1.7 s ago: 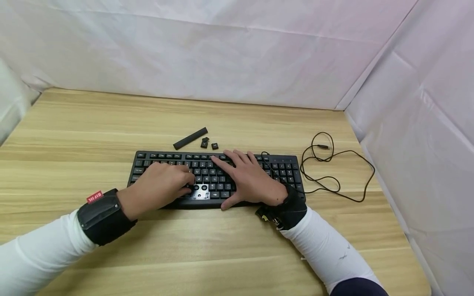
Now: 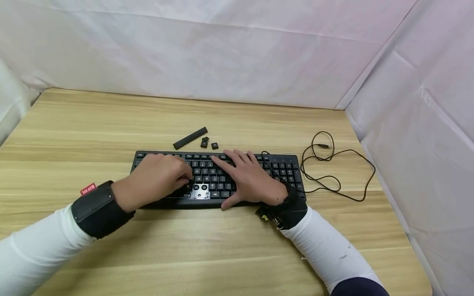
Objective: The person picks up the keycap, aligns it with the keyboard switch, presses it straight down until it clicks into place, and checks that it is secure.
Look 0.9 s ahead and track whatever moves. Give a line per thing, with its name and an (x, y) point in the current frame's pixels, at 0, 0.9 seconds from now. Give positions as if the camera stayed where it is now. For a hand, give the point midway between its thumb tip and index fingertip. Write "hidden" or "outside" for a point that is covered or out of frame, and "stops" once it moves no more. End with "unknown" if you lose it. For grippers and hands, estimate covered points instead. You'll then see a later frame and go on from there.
left hand: (187, 182) (205, 144)

